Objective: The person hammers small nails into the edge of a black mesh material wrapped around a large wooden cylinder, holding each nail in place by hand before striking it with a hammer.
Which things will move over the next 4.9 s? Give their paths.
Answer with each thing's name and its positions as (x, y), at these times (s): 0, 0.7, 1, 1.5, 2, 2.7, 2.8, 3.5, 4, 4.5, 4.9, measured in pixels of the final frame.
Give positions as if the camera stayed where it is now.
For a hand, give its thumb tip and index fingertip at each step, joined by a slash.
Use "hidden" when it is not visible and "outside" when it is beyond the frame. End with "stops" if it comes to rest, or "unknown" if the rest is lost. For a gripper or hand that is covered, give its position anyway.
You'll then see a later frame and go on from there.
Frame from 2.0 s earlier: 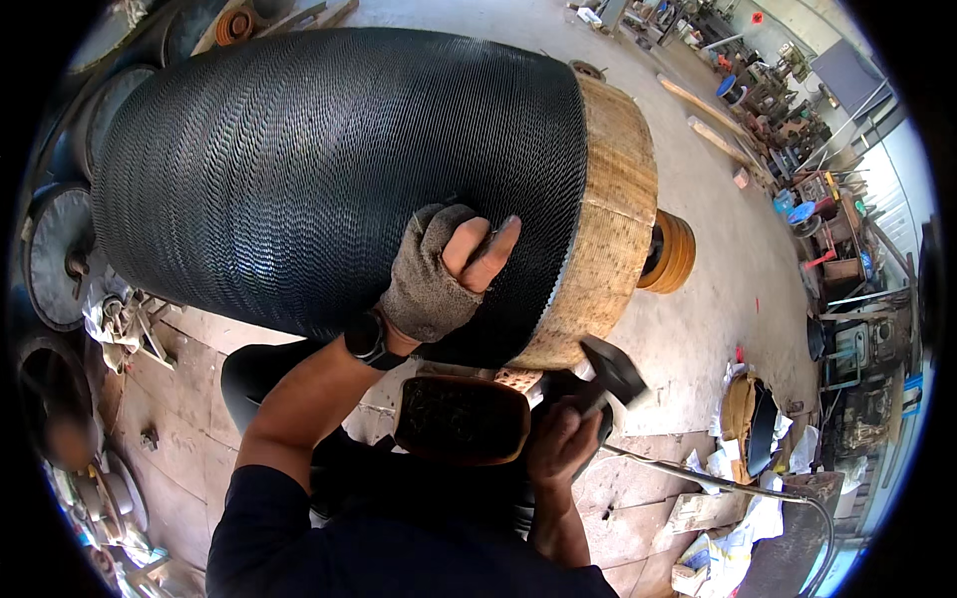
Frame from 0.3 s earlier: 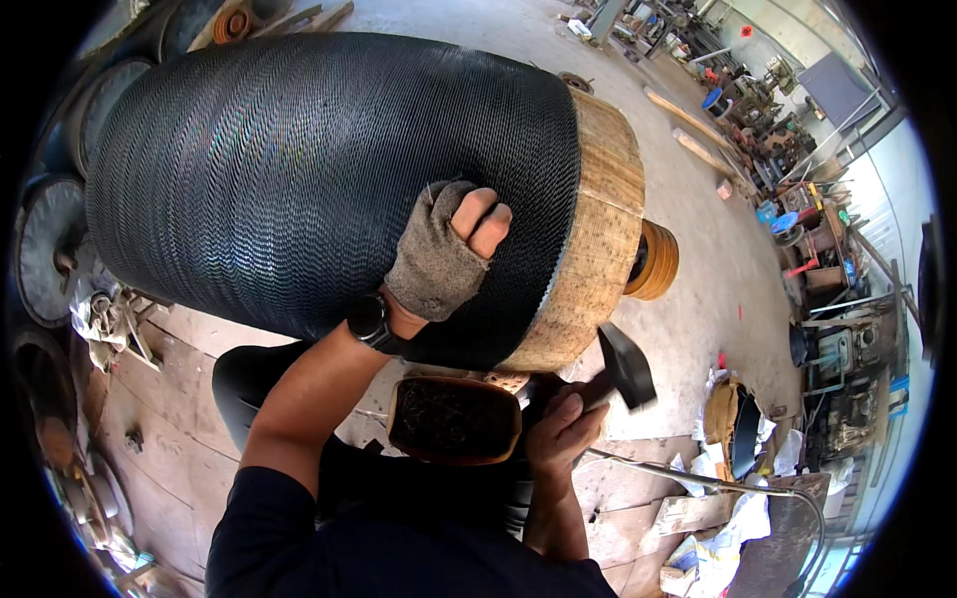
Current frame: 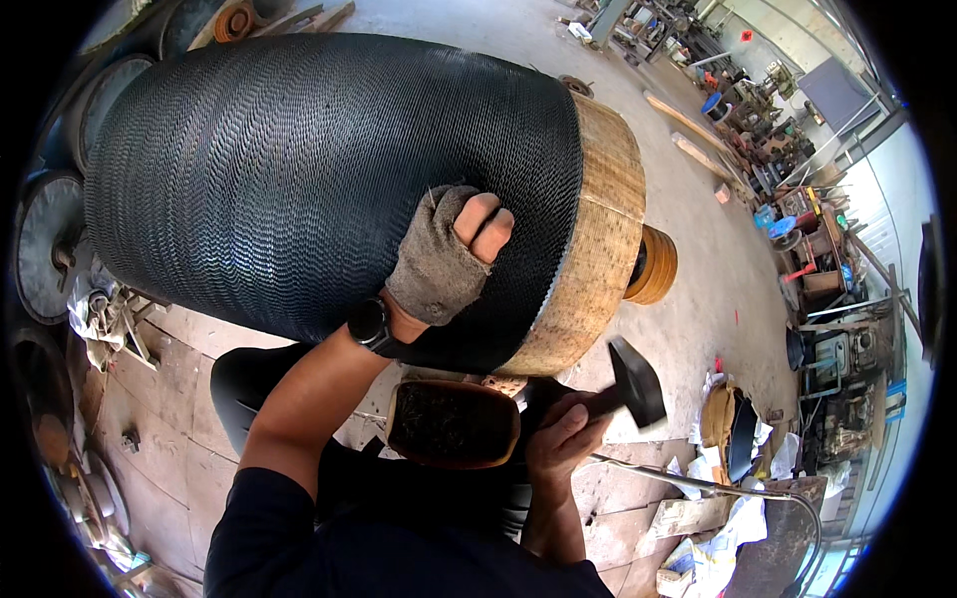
steel hammer with wooden handle: (622, 392) (604, 377) (592, 361) (557, 351) (547, 354) (555, 344) (555, 344) (568, 348) (557, 342) (611, 378) (598, 372)
left hand: (491, 234)/(510, 215) (489, 236)/(511, 214) (485, 236)/(509, 217) (478, 196)/(502, 181) (517, 321)/(538, 306) (530, 312)/(554, 268) (530, 312)/(554, 267) (539, 317)/(554, 262) (485, 414)/(497, 388) (472, 438)/(468, 426) (479, 438)/(478, 427)
right hand: (572, 395)/(567, 398) (568, 403)/(559, 409) (562, 394)/(557, 399) (542, 389)/(541, 395) (529, 396)/(535, 400) (537, 388)/(545, 391) (538, 388)/(546, 390) (551, 391)/(562, 393) (545, 384)/(546, 387) (579, 411)/(563, 405) (573, 404)/(559, 413)

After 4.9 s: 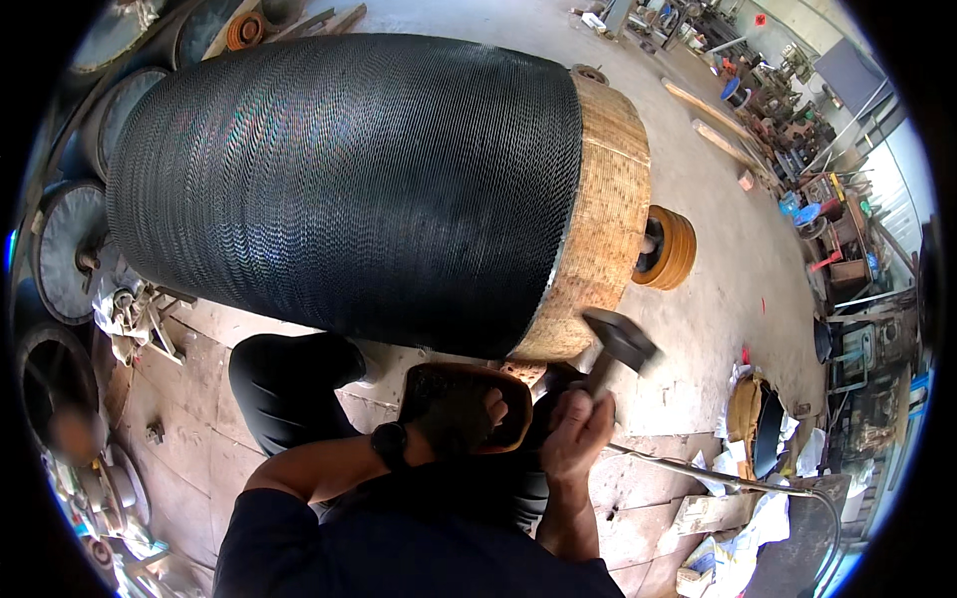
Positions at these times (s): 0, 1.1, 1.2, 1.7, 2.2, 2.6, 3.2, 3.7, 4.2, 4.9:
steel hammer with wooden handle: (612, 356) (600, 363) (618, 379) (594, 335) (546, 340) (556, 337) (563, 330) (614, 413) (568, 334) (571, 333)
left hand: (493, 425)/(493, 413) (480, 247)/(500, 227) (484, 246)/(507, 229) (465, 214)/(507, 192) (527, 311)/(552, 287) (532, 305)/(560, 265) (544, 308)/(543, 249) (487, 427)/(492, 407) (493, 430)/(489, 416) (504, 352)/(504, 338)
right hand: (585, 388)/(572, 398) (569, 384)/(567, 390) (562, 377)/(569, 383) (567, 365)/(549, 377) (532, 379)/(527, 390) (539, 379)/(547, 381) (551, 379)/(561, 375) (564, 398)/(565, 395) (551, 374)/(559, 379) (559, 376)/(560, 386)

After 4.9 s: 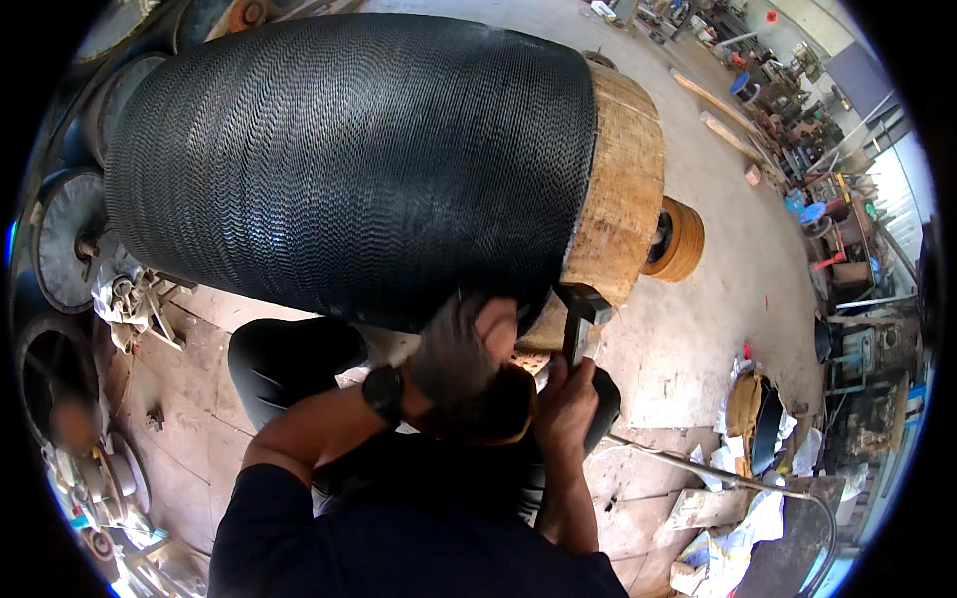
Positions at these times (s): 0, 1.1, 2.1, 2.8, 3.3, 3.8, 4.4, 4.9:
steel hammer with wooden handle: (579, 320) (623, 366) (650, 340) (609, 273) (635, 299) (569, 330) (560, 326) (567, 332)
left hand: (510, 339)/(510, 324) (504, 216)/(529, 191) (498, 222)/(524, 194) (491, 213)/(517, 188) (488, 203)/(522, 178) (502, 202)/(534, 180) (533, 296)/(557, 252) (542, 292)/(558, 231)
right hand: (565, 364)/(567, 374) (572, 373)/(574, 377) (599, 341)/(594, 352) (583, 321)/(594, 328) (591, 342)/(601, 337) (549, 372)/(562, 374) (542, 370)/(553, 367) (550, 373)/(565, 364)

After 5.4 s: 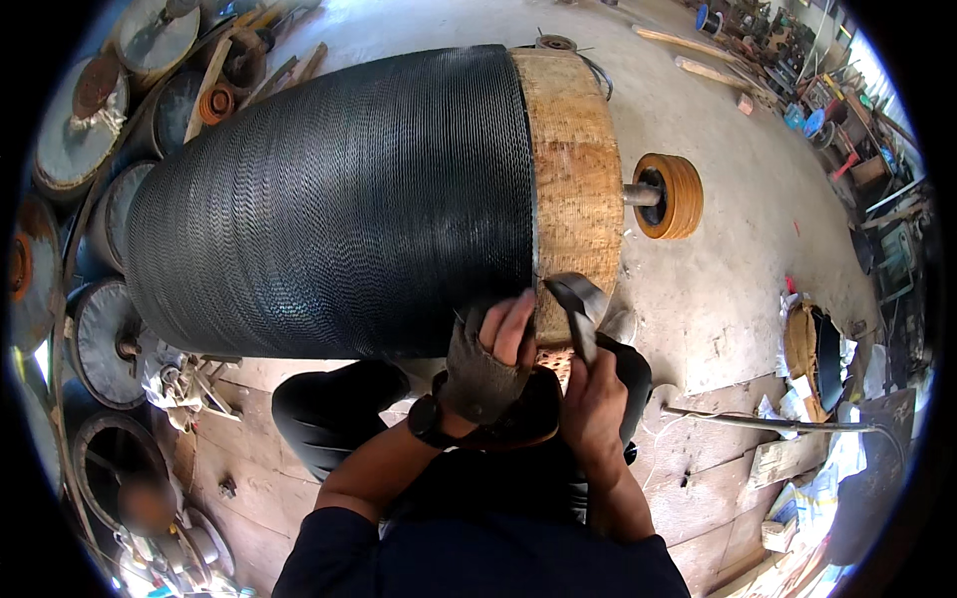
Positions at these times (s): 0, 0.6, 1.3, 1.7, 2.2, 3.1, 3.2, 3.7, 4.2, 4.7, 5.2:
steel hammer with wooden handle: (577, 314) (585, 301) (619, 314) (599, 307) (616, 325) (578, 318) (579, 317) (574, 313) (578, 321) (583, 322) (588, 324)
left hand: (527, 337)/(528, 291) (537, 420)/(529, 415) (513, 339)/(510, 320) (466, 240)/(477, 209) (470, 233)/(473, 206) (521, 299)/(534, 263) (519, 302)/(533, 265) (532, 293)/(544, 241) (532, 293)/(535, 231) (485, 264)/(492, 232) (467, 217)/(490, 186)
right hand: (574, 363)/(586, 354) (576, 347)/(587, 352) (590, 351)/(596, 359) (583, 352)/(595, 356) (591, 365)/(593, 367) (568, 361)/(579, 361) (569, 363)/(578, 363) (568, 361)/(576, 357) (570, 367)/(583, 357) stops

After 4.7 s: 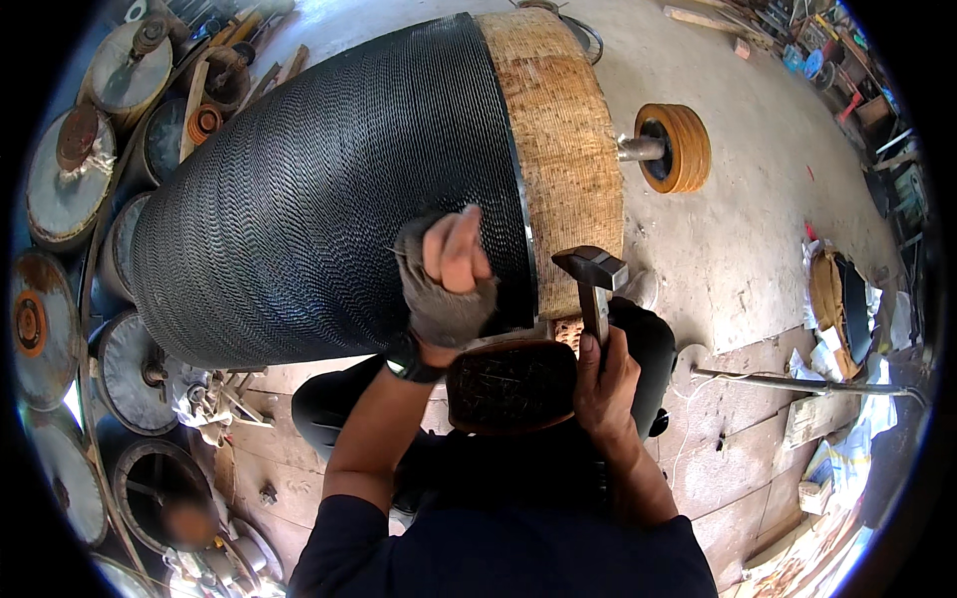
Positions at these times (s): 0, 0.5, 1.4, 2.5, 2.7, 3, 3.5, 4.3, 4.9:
steel hammer with wooden handle: (592, 289) (598, 290) (583, 293) (590, 289) (656, 346) (677, 348) (593, 270) (622, 292) (596, 271)
left hand: (473, 240)/(472, 204) (448, 193)/(464, 156) (540, 275)/(521, 216) (532, 280)/(505, 246) (534, 282)/(511, 250) (537, 280)/(518, 248) (537, 274)/(516, 236) stops
right hand: (586, 339)/(597, 333) (590, 341)/(597, 339) (581, 345)/(588, 337) (587, 340)/(596, 340) (602, 354)/(601, 357) (619, 360)/(610, 353) (586, 319)/(596, 323) (599, 339)/(604, 343) (588, 320)/(600, 326)

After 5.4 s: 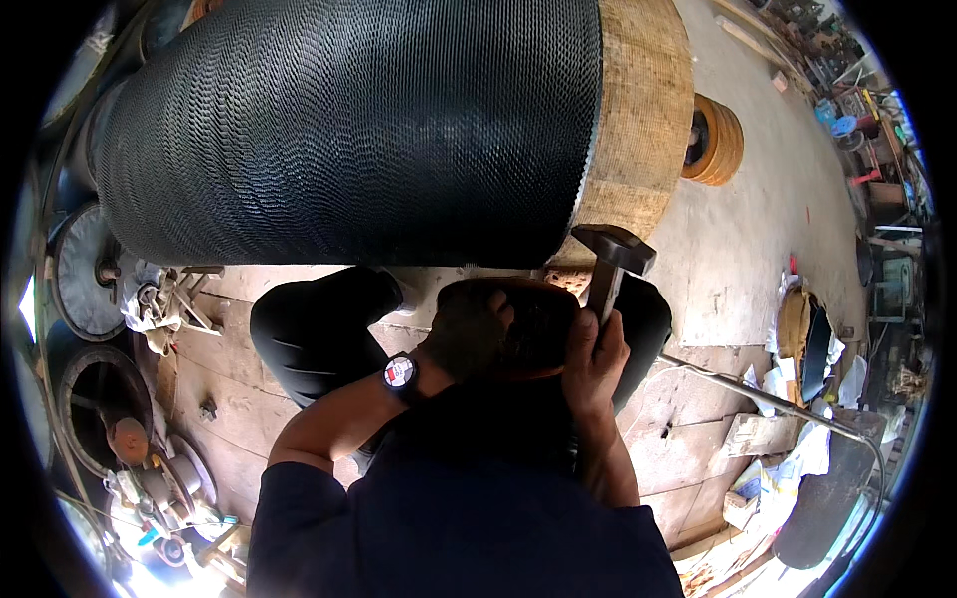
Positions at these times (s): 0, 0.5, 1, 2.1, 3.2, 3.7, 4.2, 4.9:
steel hammer with wooden handle: (607, 271) (563, 284) (539, 291) (566, 271) (636, 231) (674, 234) (762, 311) (728, 257)
long steel nail: hidden hidden hidden (527, 273) (578, 104) (608, 127) (634, 145) (633, 148)
left hand: (503, 323)/(506, 308) (504, 334)/(504, 315) (500, 337)/(498, 313) (517, 282)/(523, 265) (565, 103)/(571, 88) (598, 124)/(616, 116) (598, 142)/(627, 126) (596, 140)/(625, 123)
right hand: (587, 310)/(586, 324) (546, 330)/(553, 329) (515, 336)/(535, 334) (544, 315)/(563, 302) (622, 272)/(612, 270) (649, 273)/(651, 258) (686, 283)/(688, 274) (679, 287)/(671, 280)

